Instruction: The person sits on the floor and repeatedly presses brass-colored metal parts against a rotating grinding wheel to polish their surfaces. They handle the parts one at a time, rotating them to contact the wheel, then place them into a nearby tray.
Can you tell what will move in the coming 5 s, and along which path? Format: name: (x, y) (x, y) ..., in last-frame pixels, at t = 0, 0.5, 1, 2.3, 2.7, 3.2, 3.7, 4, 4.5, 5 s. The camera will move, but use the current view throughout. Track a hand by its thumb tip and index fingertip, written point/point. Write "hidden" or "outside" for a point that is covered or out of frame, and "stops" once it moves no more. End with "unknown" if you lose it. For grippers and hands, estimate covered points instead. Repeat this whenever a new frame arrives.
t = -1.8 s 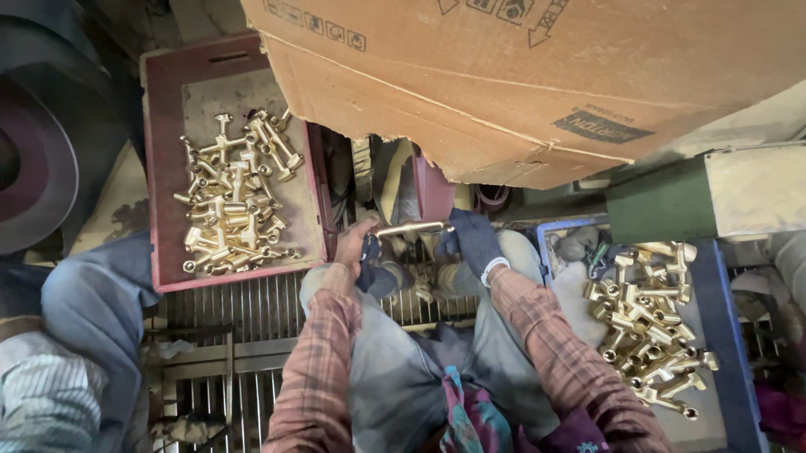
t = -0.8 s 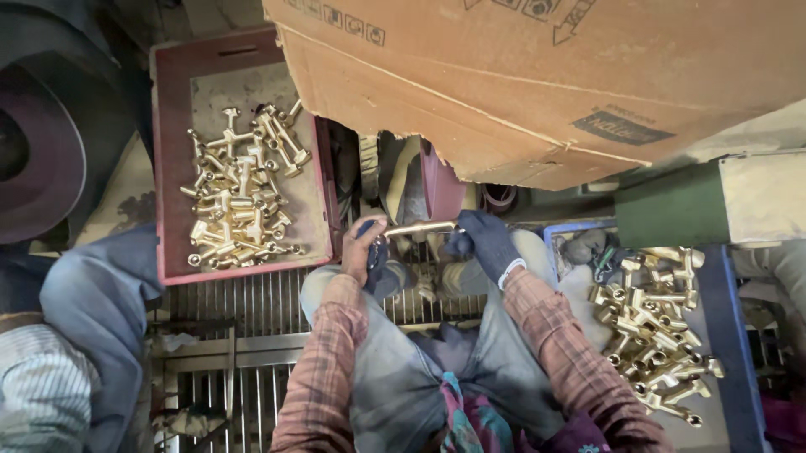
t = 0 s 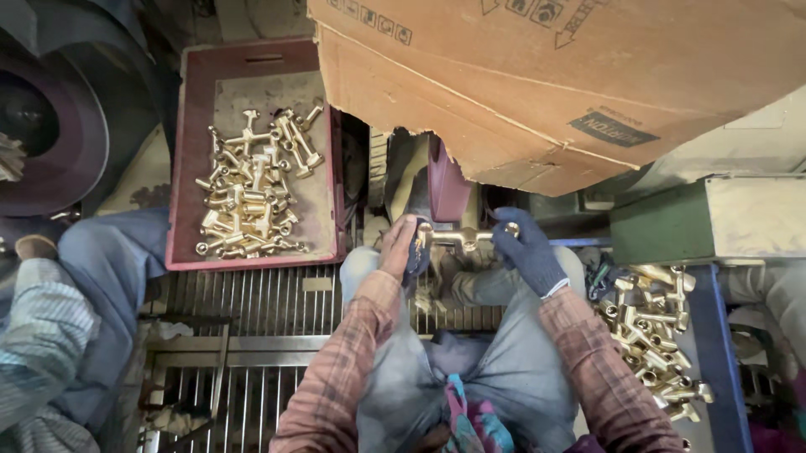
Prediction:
brass faucet body: (466, 237) (468, 222) (466, 221) (462, 219) (469, 234) (429, 222) (422, 218) (420, 220) (427, 233) (423, 217)
left hand: (412, 218)/(423, 221) (419, 209)/(422, 219) (422, 213)/(430, 222) (414, 209)/(427, 222) (421, 237)/(418, 226) (394, 221)/(384, 208) (390, 207)/(386, 209) (386, 204)/(388, 211) (393, 229)/(384, 218) (386, 210)/(390, 206)
right hand: (498, 233)/(497, 217) (495, 212)/(493, 216) (494, 206)/(492, 221) (490, 203)/(486, 211) (509, 229)/(498, 222) (477, 224)/(470, 202) (464, 208)/(456, 208) (463, 211)/(453, 217) (476, 233)/(468, 217) (467, 209)/(459, 214)

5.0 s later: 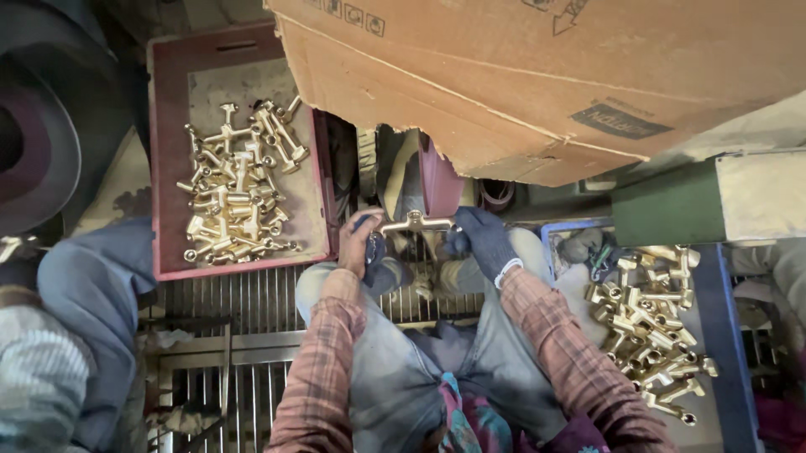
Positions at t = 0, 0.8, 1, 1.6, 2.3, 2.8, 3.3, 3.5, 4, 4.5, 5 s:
brass faucet body: (416, 223) (317, 214) (269, 199) hidden hidden hidden (292, 215) stops
brass faucet body: (664, 406) (664, 406) (664, 406) (664, 406) (655, 414) (639, 326) (495, 258) (464, 246) (460, 227) stops
left hand: (377, 219)/(380, 213) (305, 212)/(283, 195) (281, 216)/(252, 212) (376, 284)/(350, 281) (384, 282)/(365, 278) (397, 285)/(381, 275) (420, 243)/(425, 240) (407, 230)/(414, 232) (406, 215)/(412, 222) (410, 215)/(416, 220) (415, 220)/(420, 221)
right hand: (459, 215)/(451, 220) (473, 258)/(463, 274) (548, 267)/(531, 271) (610, 390)/(618, 381) (710, 435)/(704, 418) (660, 340)/(672, 337) (533, 258)/(527, 248) (495, 251)/(499, 233) (485, 227)/(491, 210) (486, 220)/(490, 212) (484, 214)/(488, 229)

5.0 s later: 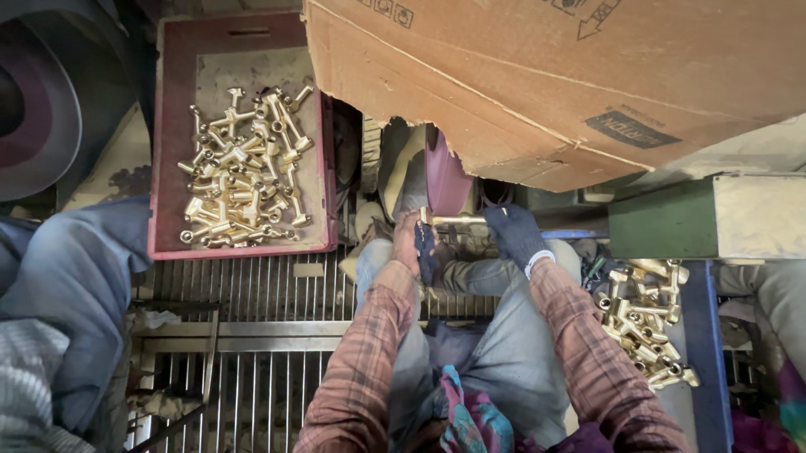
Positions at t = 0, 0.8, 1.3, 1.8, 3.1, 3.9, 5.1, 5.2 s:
brass faucet body: (460, 219) (462, 220) (474, 227) (462, 214) (420, 220) (420, 215) (422, 228) (423, 235)
left hand: (417, 212)/(422, 213) (420, 216)/(434, 223) (414, 216)/(419, 218) (415, 202)/(421, 205) (374, 209)/(375, 204) (374, 208)/(377, 202) (374, 220)/(374, 220) (378, 231)/(374, 223)
right hand: (488, 210)/(491, 225) (488, 206)/(491, 222) (503, 234)/(509, 216) (489, 211)/(490, 212) (462, 226)/(467, 197) (461, 212)/(455, 203) (473, 223)/(463, 216) (478, 235)/(470, 219)

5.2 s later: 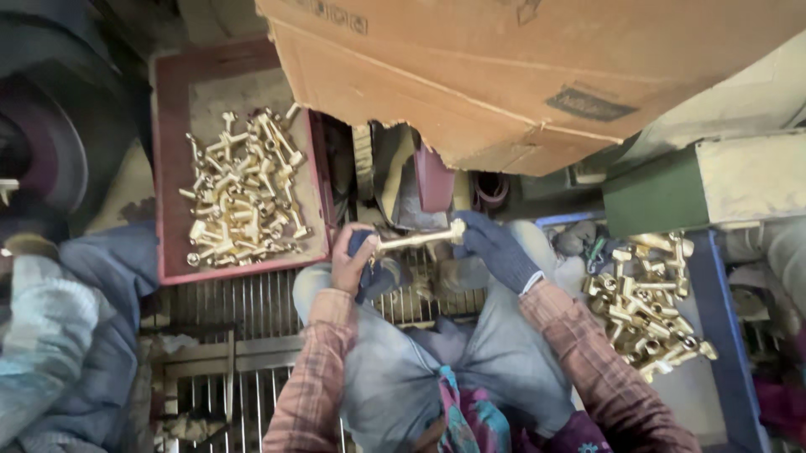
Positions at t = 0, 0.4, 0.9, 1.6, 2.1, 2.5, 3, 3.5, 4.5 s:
brass faucet body: (417, 239) (411, 221) (415, 217) (454, 244) (457, 215) (456, 217) (458, 215) (453, 214) (463, 219)
left hand: (372, 239)/(369, 232) (370, 214)/(371, 206) (374, 215)/(379, 214) (391, 225)/(400, 224) (399, 204)/(407, 202) (403, 206)/(405, 203) (406, 209)/(415, 209) (411, 213)/(414, 216) (402, 208)/(407, 211)
right hand: (470, 233)/(460, 219) (458, 217)/(449, 204) (452, 200)/(451, 221) (483, 237)/(482, 232) (483, 213)/(485, 200) (482, 207)/(484, 198) (482, 201)/(480, 203) (477, 196)/(483, 213) (490, 220)/(495, 200)

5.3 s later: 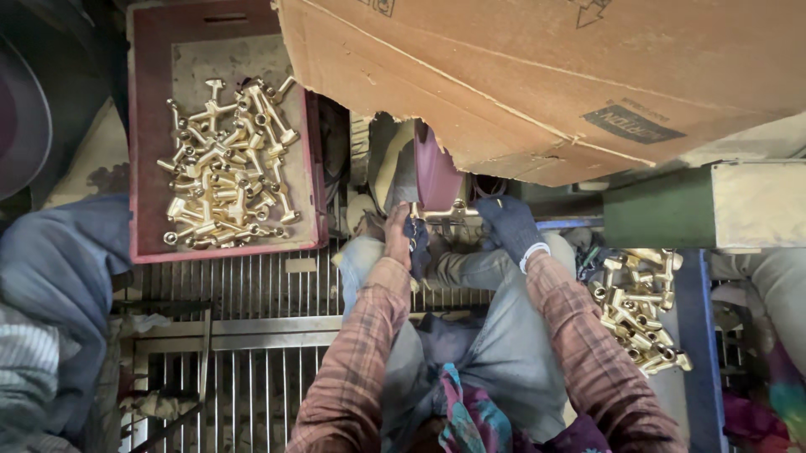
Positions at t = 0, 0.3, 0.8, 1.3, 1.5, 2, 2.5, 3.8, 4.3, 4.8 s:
brass faucet body: (455, 213) (454, 217) (436, 261) (411, 228) (410, 223) (409, 220) (409, 216) (416, 224) (411, 213) (416, 222)
left hand: (405, 204)/(411, 208) (409, 209)/(420, 220) (388, 251)/(386, 241) (364, 212)/(365, 210) (360, 205)/(366, 209) (359, 197)/(370, 207) (377, 207)/(375, 211) (378, 220)/(372, 208) (372, 209)/(377, 201) (372, 217)/(382, 220)
right hand: (481, 202)/(480, 210) (481, 197)/(480, 208) (478, 263)/(476, 233) (453, 226)/(455, 201) (450, 222)/(451, 203) (452, 214)/(448, 205) (455, 210)/(448, 205) (465, 225)/(460, 205) (455, 206)/(447, 210) (465, 209)/(457, 217)

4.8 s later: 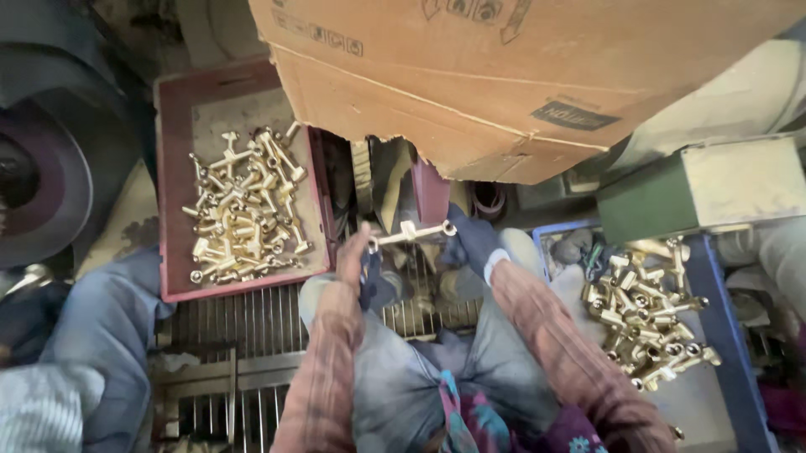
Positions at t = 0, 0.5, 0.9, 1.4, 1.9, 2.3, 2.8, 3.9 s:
brass faucet body: (411, 233) (462, 296) (455, 286) (450, 226) (452, 220) (451, 220) (456, 228) (435, 257)
left hand: (369, 232)/(379, 234) (372, 311)/(344, 299) (389, 258)/(386, 251) (394, 217)/(404, 220) (404, 217)/(412, 221) (410, 220)/(415, 224) (395, 225)/(401, 223) (397, 265)/(386, 247)
right hand: (455, 216)/(449, 225) (454, 329)/(446, 307) (476, 307)/(474, 285) (479, 226)/(479, 204) (475, 209)/(474, 216) (475, 206)/(474, 218) (484, 228)/(488, 208) (481, 253)/(468, 241)

